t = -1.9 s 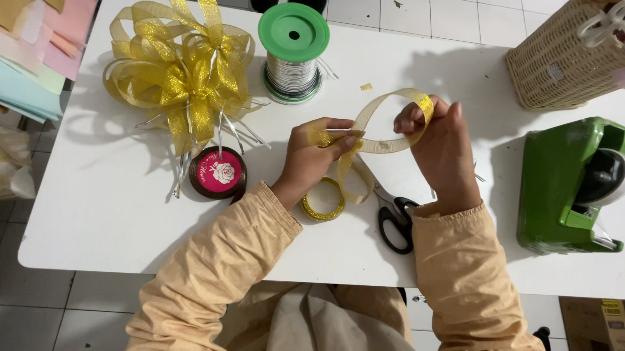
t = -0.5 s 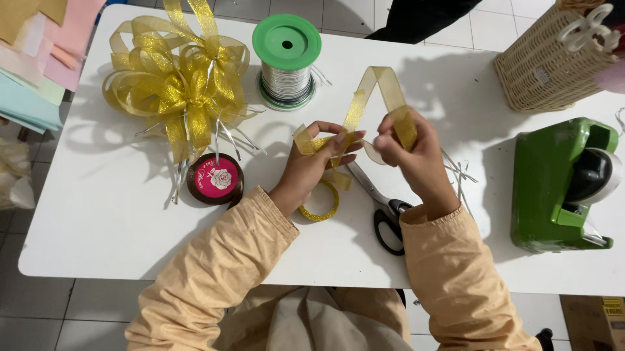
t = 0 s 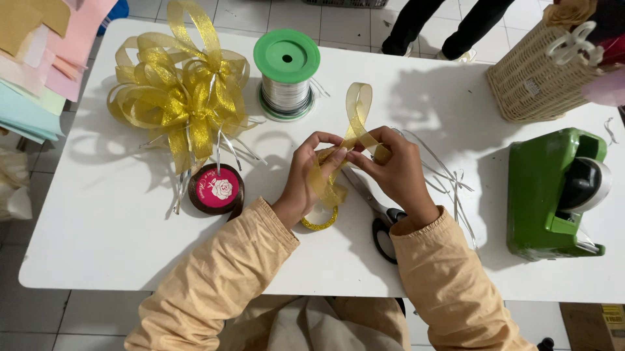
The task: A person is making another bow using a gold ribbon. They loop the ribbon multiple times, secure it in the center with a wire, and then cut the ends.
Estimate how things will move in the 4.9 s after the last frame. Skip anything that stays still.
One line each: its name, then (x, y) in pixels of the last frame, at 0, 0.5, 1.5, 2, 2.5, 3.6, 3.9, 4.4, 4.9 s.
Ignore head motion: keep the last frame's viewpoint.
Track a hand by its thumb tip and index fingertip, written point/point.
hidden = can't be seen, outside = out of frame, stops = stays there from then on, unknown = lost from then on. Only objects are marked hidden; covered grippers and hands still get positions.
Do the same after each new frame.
sheer gold ribbon strip: (352, 138) (358, 139) (354, 147) (353, 143) (355, 142) (363, 146) (347, 140) (345, 142) (343, 144)
left hand: (345, 150)/(343, 144) (353, 153)/(345, 147) (349, 143)/(345, 161) (350, 149)/(346, 146) (345, 149)/(341, 143) (353, 158)/(351, 156) (348, 144)/(345, 145) (352, 141)/(347, 145) (347, 127)/(338, 142)
right hand: (349, 156)/(362, 148) (354, 153)/(364, 144) (357, 151)/(371, 143) (403, 123)/(390, 130) (444, 116)/(423, 118) (455, 132)/(440, 153) (373, 144)/(373, 167) (352, 146)/(357, 169) (402, 127)/(393, 118)

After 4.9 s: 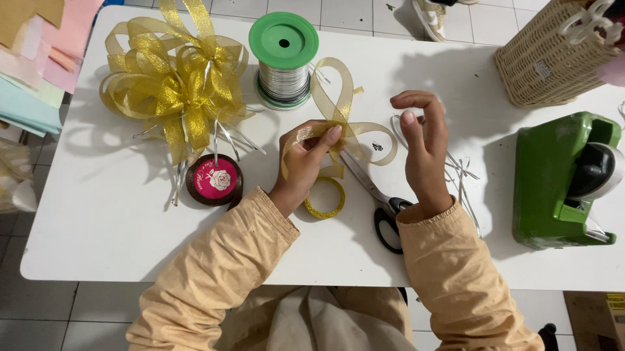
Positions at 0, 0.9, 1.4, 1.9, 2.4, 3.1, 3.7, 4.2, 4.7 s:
sheer gold ribbon strip: (344, 131) (361, 134) (390, 142) (395, 149) (350, 129) (350, 131) (350, 130) (350, 130) (342, 128)
left hand: (348, 113)/(339, 129) (353, 137)/(353, 136) (357, 146)/(359, 148) (364, 158)/(363, 164) (351, 136)/(352, 136) (349, 137)/(350, 135) (350, 135)/(353, 135) (353, 136)/(353, 137) (341, 125)/(340, 124)
right hand: (406, 112)/(396, 103) (445, 109)/(432, 106) (506, 96)/(503, 97) (508, 105)/(506, 101) (356, 140)/(366, 143) (353, 139)/(366, 144) (350, 139)/(361, 136) (351, 140)/(361, 136) (361, 128)/(374, 111)

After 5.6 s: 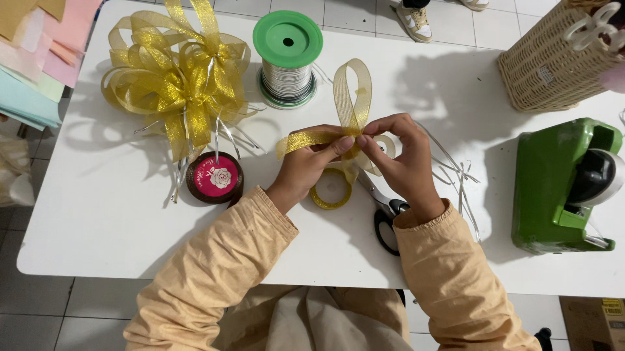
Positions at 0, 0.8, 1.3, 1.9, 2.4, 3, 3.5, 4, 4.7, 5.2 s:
sheer gold ribbon strip: (353, 133) (354, 136) (335, 120) (310, 103) (282, 88) (298, 85) (296, 83) (279, 81) (312, 99) (336, 122)
gold ribbon roll: (331, 189) (331, 189) (331, 189) (331, 189) (292, 196) (342, 220) (336, 196) stops
left hand: (362, 132)/(358, 136) (355, 120)/(359, 125) (334, 119)/(335, 120) (301, 101)/(300, 103) (272, 85)/(272, 94) (294, 92)/(294, 94) (287, 86)/(288, 88) (270, 83)/(272, 86) (310, 102)/(306, 108) (332, 118)/(330, 121)
right hand: (357, 138)/(367, 131) (361, 138)/(370, 132) (348, 139)/(376, 128) (356, 192)/(359, 190) outside/(572, 232) (359, 202)/(366, 147) (319, 195)/(343, 173) (320, 166)/(325, 137) (384, 166)/(379, 168) (361, 143)/(365, 138)

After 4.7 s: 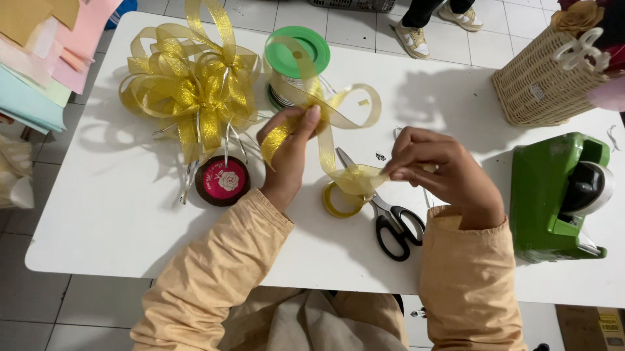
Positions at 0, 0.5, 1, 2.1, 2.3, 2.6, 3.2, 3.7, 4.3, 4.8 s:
sheer gold ribbon strip: (320, 107) (342, 129) (344, 129) (359, 150) (358, 149) (356, 144) (358, 146) (358, 149) (354, 147) (349, 142)
left hand: (317, 110)/(313, 116) (338, 125)/(336, 129) (340, 126)/(340, 130) (364, 142)/(361, 148) (359, 143)/(361, 144) (351, 144)/(356, 143) (366, 138)/(363, 145) (358, 140)/(359, 146) (353, 139)/(352, 140) (348, 135)/(347, 135)
right hand: (388, 171)/(383, 173) (365, 150)/(369, 144) (365, 154)/(367, 151) (367, 148)/(380, 138) (363, 151)/(373, 150) (368, 144)/(373, 135) (364, 149)/(375, 137) (363, 154)/(380, 143) (364, 159)/(373, 134) (392, 135)/(379, 114)

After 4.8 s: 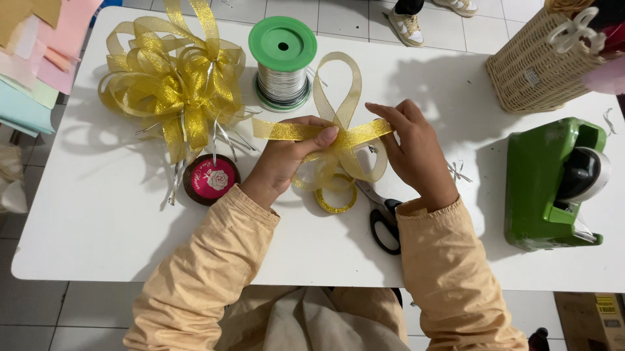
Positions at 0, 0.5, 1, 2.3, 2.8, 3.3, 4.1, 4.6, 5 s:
sheer gold ribbon strip: (340, 137) (361, 147) (355, 141) (349, 134) (347, 131) (345, 129) (347, 133) stops
left hand: (338, 129)/(337, 129) (354, 150)/(352, 148) (348, 139)/(346, 139) (344, 132)/(339, 128) (340, 133)/(337, 131) (339, 130)/(334, 131) (343, 134)/(335, 135) (342, 139)/(333, 140) (352, 146)/(344, 133)
right hand: (384, 127)/(369, 107) (356, 138)/(357, 127) (365, 134)/(371, 118) (367, 121)/(361, 127) (371, 120)/(357, 122) (340, 140)/(353, 128) (344, 142)/(357, 134) (337, 143)/(355, 139) (345, 138)/(362, 133)

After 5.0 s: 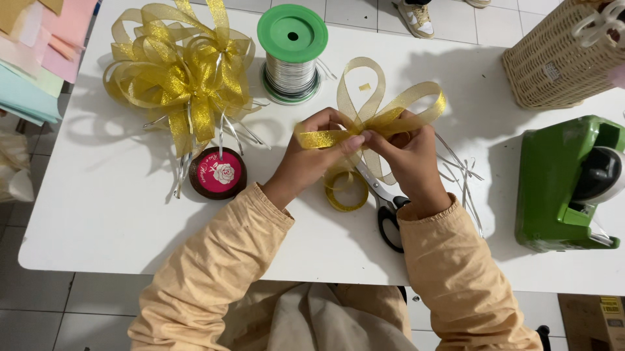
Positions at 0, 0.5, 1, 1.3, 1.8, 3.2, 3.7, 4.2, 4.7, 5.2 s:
sheer gold ribbon strip: (360, 130) (361, 129) (326, 99) (313, 89) (321, 95) (355, 121) (353, 120) (348, 119) (342, 115) (353, 122)
silver wire twist tie: hidden hidden hidden (432, 154) (452, 131) (386, 159) (371, 129) (371, 146) (355, 159) (341, 151)
left hand: (363, 143)/(354, 129) (361, 140)/(354, 138) (327, 101)/(320, 104) (311, 93)/(305, 97) (318, 98)/(313, 103) (350, 126)/(347, 130) (347, 128)/(343, 130) (345, 125)/(342, 125) (339, 120)/(334, 123) (350, 130)/(346, 128)
right hand: (355, 134)/(373, 129) (354, 135)/(367, 122) (422, 98)/(427, 96) (426, 130)/(431, 129) (457, 92)/(458, 92) (440, 161)/(440, 167) (438, 128)/(440, 136) (408, 157)/(410, 163) (372, 182)/(376, 187) (352, 153)/(353, 153)

